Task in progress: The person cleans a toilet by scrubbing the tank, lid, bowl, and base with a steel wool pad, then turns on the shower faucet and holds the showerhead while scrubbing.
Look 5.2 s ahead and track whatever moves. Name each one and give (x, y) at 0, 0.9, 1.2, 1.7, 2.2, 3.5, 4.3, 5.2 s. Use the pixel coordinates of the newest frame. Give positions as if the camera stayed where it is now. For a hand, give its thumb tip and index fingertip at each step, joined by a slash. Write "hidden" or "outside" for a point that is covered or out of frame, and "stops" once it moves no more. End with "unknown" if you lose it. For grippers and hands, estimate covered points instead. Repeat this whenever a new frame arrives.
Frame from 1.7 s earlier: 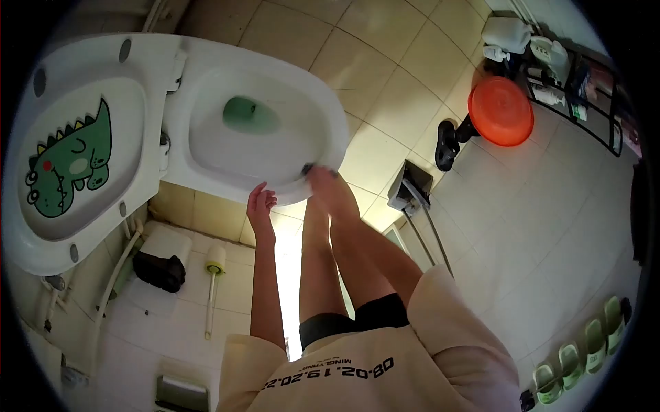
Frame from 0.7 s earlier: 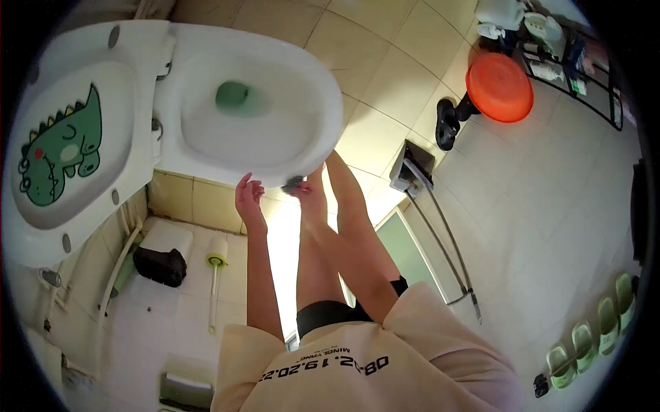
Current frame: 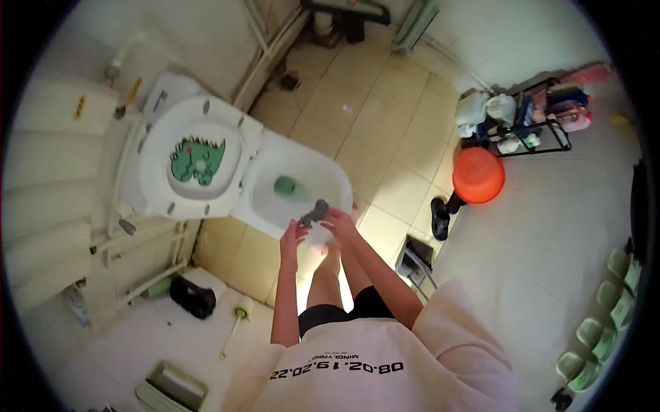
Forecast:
grey steel wool pad: (315, 213) (415, 114) (362, 79) (319, 4) outside outside outside outside
left hand: (294, 222)/(303, 223) (406, 115)/(401, 117) (350, 79)/(348, 81) (307, 4)/(306, 8) outside outside outside outside
right hand: (324, 214)/(320, 207) (437, 110)/(430, 110) (396, 36)/(392, 41) outside outside outside outside outside

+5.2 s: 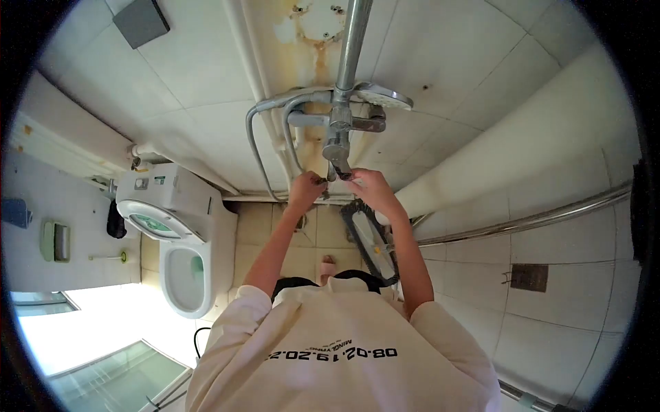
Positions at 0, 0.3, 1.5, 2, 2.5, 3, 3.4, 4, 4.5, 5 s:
grey steel wool pad: (324, 187) (316, 189) (262, 146) (251, 146) (212, 145) (144, 129) (144, 192) (226, 232) (253, 244) (270, 241)
chrome handheld showerhead with hose: (381, 96) (381, 96) (380, 96) (364, 92) (315, 101) (223, 86) (162, 161) (239, 226) (269, 238) (280, 229)
left hand: (326, 184)/(318, 180) (319, 190)/(312, 186) (260, 141)/(253, 130) (248, 140)/(235, 136) (209, 132)/(194, 130) (132, 114)/(113, 112) (139, 187)/(127, 180) (231, 236)/(221, 225) (260, 247)/(252, 231) (274, 247)/(261, 234)
right hand: (349, 184)/(347, 174) (342, 176)/(341, 174) (330, 149)/(353, 136) (334, 157)/(358, 146) (316, 131)/(354, 115) (334, 120)/(353, 112) (338, 121)/(346, 119) (348, 123)/(349, 122) (336, 126)/(339, 126) (321, 125)/(345, 141)

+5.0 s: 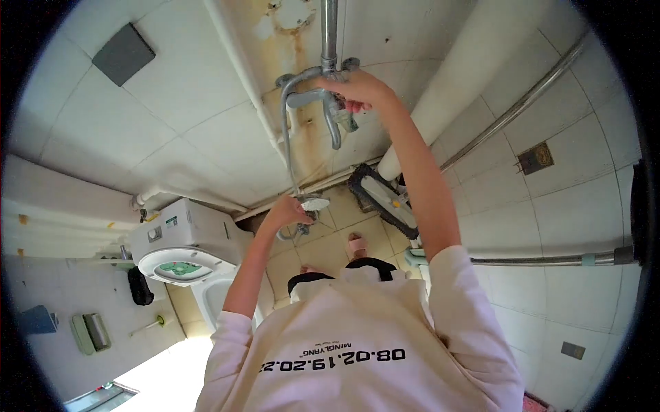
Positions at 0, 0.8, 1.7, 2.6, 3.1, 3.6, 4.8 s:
grey steel wool pad: (306, 221) (298, 256) hidden hidden (314, 336) (269, 334) (259, 347)
chrome handheld showerhead with hose: (313, 203) (278, 235) (269, 320) (274, 310) (253, 284) (240, 270) (212, 320)
chrome shower faucet lever: (349, 122) (346, 121) (346, 127) (329, 108) stops
left hand: (313, 224)/(296, 219) (297, 249)/(290, 256) (292, 335)/(291, 338) (307, 326)/(307, 327) (315, 336)/(312, 338) (268, 339)/(272, 343) (258, 351)/(262, 353)
right hand: (322, 92)/(343, 101) (349, 120)/(344, 123) (348, 116)/(346, 125) (288, 294)/(294, 291) (268, 290)/(271, 286) (251, 280)/(252, 271) (224, 329)/(226, 324)

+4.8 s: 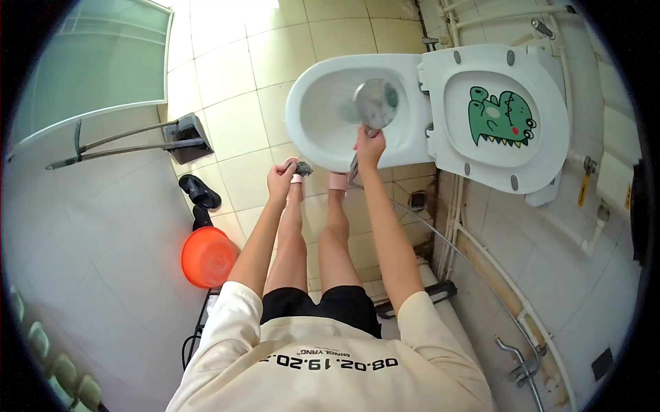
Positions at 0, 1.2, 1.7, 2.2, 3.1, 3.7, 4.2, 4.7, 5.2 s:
grey steel wool pad: (302, 168) hidden hidden (349, 170) (361, 169) (382, 163) (393, 172) (402, 175) (410, 170)
chrome handheld showerhead with hose: (375, 104) (367, 149) (346, 149) (314, 136) (262, 104) (333, 51) (391, 52) (399, 70) (403, 105)
left hand: (293, 164)/(287, 169) (350, 176)/(348, 174) (359, 174)/(351, 170) (329, 162)/(324, 162) (270, 129)/(267, 132) (335, 79)/(330, 81) (392, 81)/(386, 84) (400, 99)/(396, 102) (397, 131)/(393, 138)
right hand: (357, 126)/(362, 130) (351, 171)/(354, 172) (334, 173)/(340, 171) (331, 173)/(334, 172) (362, 172)/(372, 166) (383, 166)/(385, 162) (395, 173)/(399, 169) (403, 178)/(406, 174) (411, 171)/(415, 169)

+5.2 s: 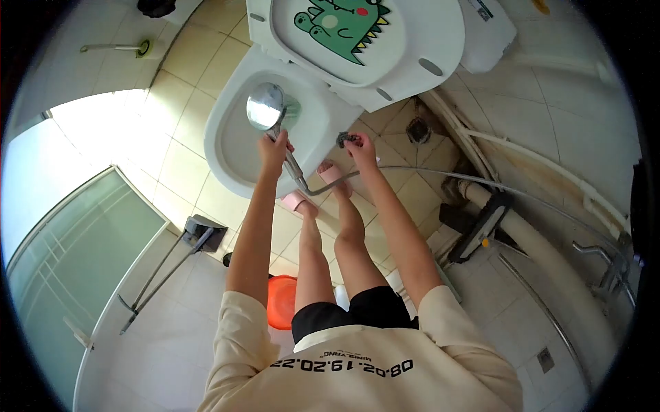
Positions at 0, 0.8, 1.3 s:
grey steel wool pad: (344, 139) (336, 137) (305, 165)
chrome handheld showerhead with hose: (266, 107) (239, 198) (214, 231)
left hand: (285, 131)/(286, 141) (260, 214)/(261, 219) (236, 236)/(238, 238)
right hand: (345, 140)/(349, 133) (333, 138)/(341, 131) (304, 168)/(311, 163)

